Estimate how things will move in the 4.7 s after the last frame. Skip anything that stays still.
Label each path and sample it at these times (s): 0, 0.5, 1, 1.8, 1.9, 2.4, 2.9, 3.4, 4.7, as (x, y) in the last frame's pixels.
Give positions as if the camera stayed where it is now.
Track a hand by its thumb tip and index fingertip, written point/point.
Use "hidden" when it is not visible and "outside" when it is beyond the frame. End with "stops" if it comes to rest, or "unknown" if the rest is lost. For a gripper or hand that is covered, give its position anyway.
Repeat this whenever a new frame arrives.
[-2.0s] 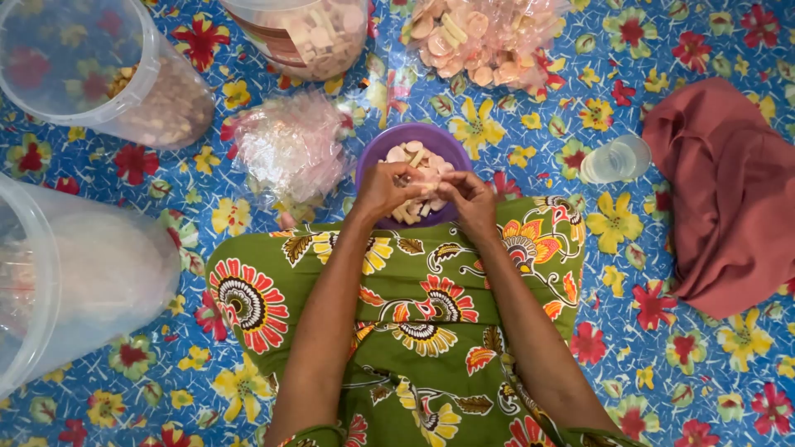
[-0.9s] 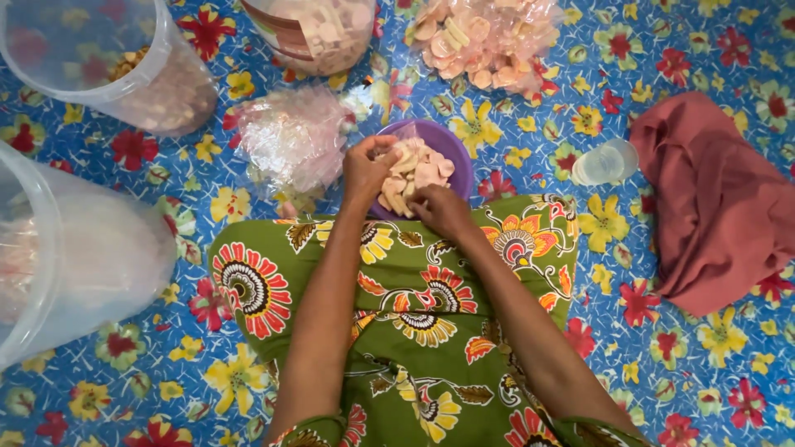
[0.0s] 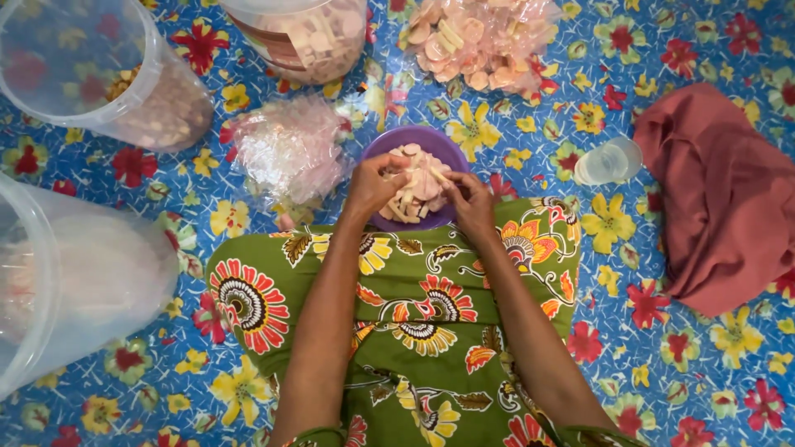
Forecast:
small clear plastic bag: (424, 178) (423, 179) (424, 184) (424, 188) (424, 188) (426, 183) (425, 187) (424, 194) (422, 167)
left hand: (407, 177)/(409, 160) (412, 182)/(409, 162) (418, 187)/(413, 172) (422, 191)/(422, 179) (425, 190)/(423, 179) (421, 189)/(421, 179) (420, 195)/(422, 186) (434, 201)/(433, 185) (370, 135)/(369, 124)
right hand: (442, 186)/(439, 176) (438, 186)/(435, 177) (438, 188)/(435, 180) (427, 201)/(436, 172) (427, 199)/(437, 169) (429, 198)/(441, 167) (426, 207)/(429, 176) (424, 202)/(425, 198) (436, 163)/(435, 158)

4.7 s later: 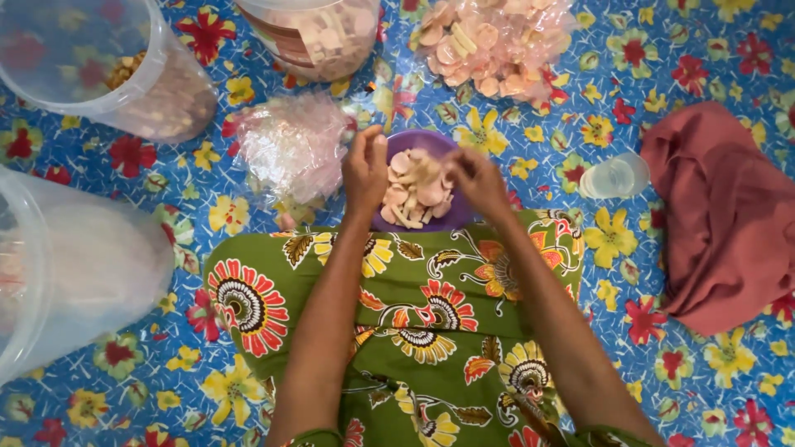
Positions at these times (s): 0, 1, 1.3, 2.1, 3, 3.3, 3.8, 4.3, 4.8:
small clear plastic bag: (431, 174) (501, 8) stops
small clear plastic bag: hidden hidden hidden (293, 133) (432, 171) (428, 166) (432, 172) (428, 183) (431, 180)
small clear plastic bag: hidden hidden hidden hidden hidden hidden hidden (399, 164) (332, 134)
left hand: (380, 139)/(379, 128) (320, 129)/(322, 121) (305, 167)/(296, 139) (268, 114)/(268, 115) (417, 173)/(413, 180) (419, 169)/(416, 173) (308, 146)/(305, 128) (395, 157)/(397, 155) (327, 137)/(326, 131)
right hand: (447, 170)/(445, 165) (453, 192)/(452, 179) (454, 190)/(452, 179) (453, 189)/(451, 180) (447, 194)/(442, 179) (445, 196)/(445, 178) (448, 198)/(447, 185) (439, 200)/(441, 179) (446, 192)/(448, 186)

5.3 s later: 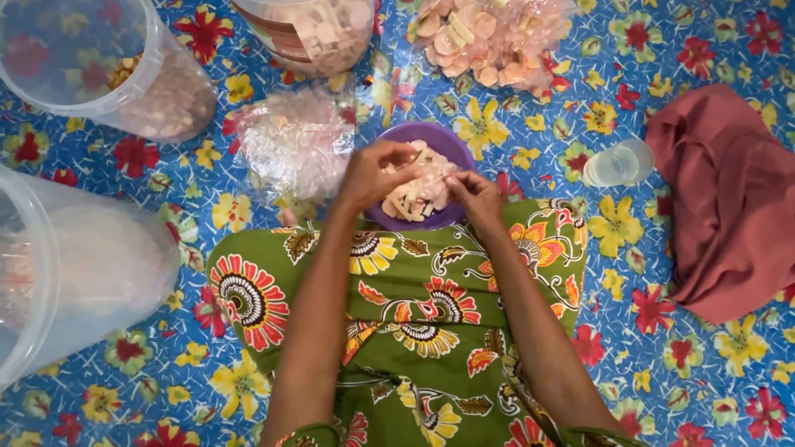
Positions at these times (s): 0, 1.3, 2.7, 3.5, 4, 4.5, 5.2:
small clear plastic bag: (431, 181) (437, 182) (432, 186) (431, 179) (409, 157) (415, 163) (384, 140)
left hand: (419, 175)/(415, 153) (431, 181)/(432, 173) (434, 181)/(427, 181) (428, 187)/(427, 165) (405, 159)/(398, 140) (407, 161)/(404, 142) (379, 142)/(369, 124)
right hand: (449, 181)/(449, 179) (450, 186)/(450, 187) (445, 195)/(434, 195) (447, 195)/(442, 180) (436, 197)/(431, 175) (434, 185)/(432, 176) (402, 174)/(395, 156)

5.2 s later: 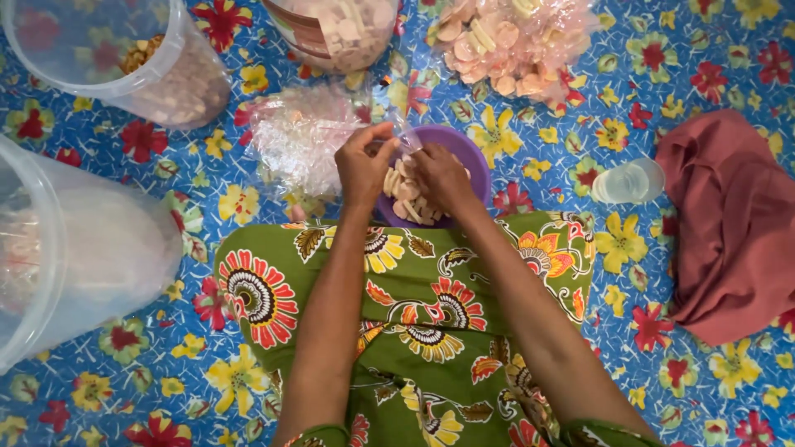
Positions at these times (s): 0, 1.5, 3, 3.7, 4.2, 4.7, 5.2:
small clear plastic bag: (404, 140) (445, 188) (415, 149) (445, 188) (446, 191) stops
left hand: (399, 142)/(390, 123) (435, 189)/(441, 169) (415, 154)/(410, 136) (432, 183)/(438, 162) (432, 190)/(439, 170) (439, 198)/(447, 175) (447, 188)/(454, 151)
right hand: (416, 175)/(410, 157) (461, 191)/(463, 177) (415, 190)/(414, 174) (467, 191)/(472, 182) (466, 188)/(468, 179) (457, 192)/(461, 179) (451, 196)/(454, 183)

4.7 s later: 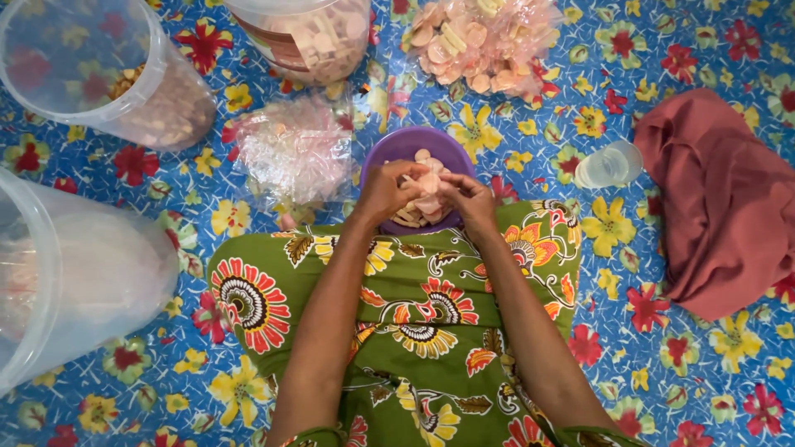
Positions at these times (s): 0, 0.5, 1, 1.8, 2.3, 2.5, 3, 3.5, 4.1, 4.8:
small clear plastic bag: (427, 186) (427, 189) (428, 192) (425, 200) (426, 197) (426, 195) (425, 191) (512, 16) (522, 33) (522, 33)
left hand: (423, 194)/(428, 171) (429, 183)/(432, 147) (430, 186)/(431, 162) (429, 191)/(427, 188) (419, 185)/(417, 192) (418, 179)/(418, 188) (362, 136)/(363, 128) (352, 135)/(358, 123) (306, 136)/(304, 122) (318, 166)/(299, 145)
right hand: (440, 187)/(443, 174) (434, 190)/(436, 178) (439, 184)/(439, 177) (426, 197)/(428, 193) (429, 199)/(432, 200) (427, 199)/(429, 202) (434, 192)/(436, 186) (502, 24)/(518, 10) (443, 190)/(439, 180) (446, 192)/(442, 183)

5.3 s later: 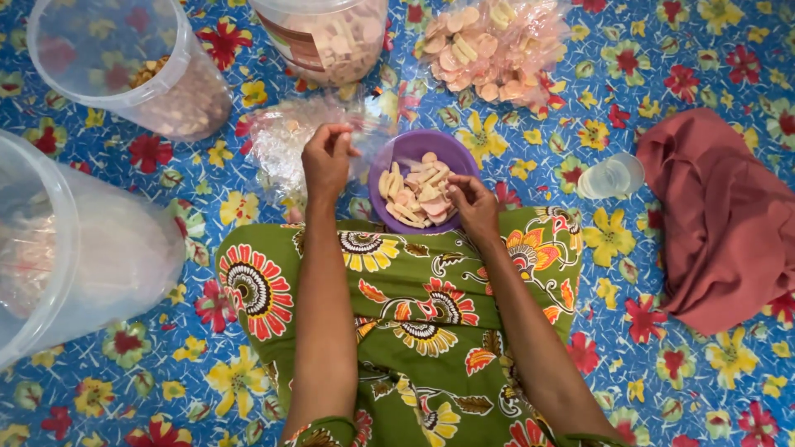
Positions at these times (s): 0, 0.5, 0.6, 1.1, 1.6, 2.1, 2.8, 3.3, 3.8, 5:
small clear plastic bag: (358, 134) (416, 193) (416, 193) (475, 176) (473, 171) (443, 174) (429, 196) (431, 190) (428, 182) (429, 182)
left hand: (344, 136)/(350, 130) (414, 180)/(418, 170) (417, 175)/(422, 169) (433, 200)/(436, 168) (402, 154)/(405, 147) (364, 159)/(359, 141) (434, 198)/(432, 193) (428, 188)/(417, 191) (411, 181)/(414, 161) (416, 190)/(413, 171)
right hand: (450, 187)/(448, 177) (434, 192)/(432, 182) (433, 194)/(433, 186) (500, 167)/(501, 168) (486, 170)/(491, 159) (460, 180)/(460, 177) (426, 206)/(429, 200) (439, 191)/(434, 191) (448, 194)/(439, 192) (446, 193)/(442, 180)

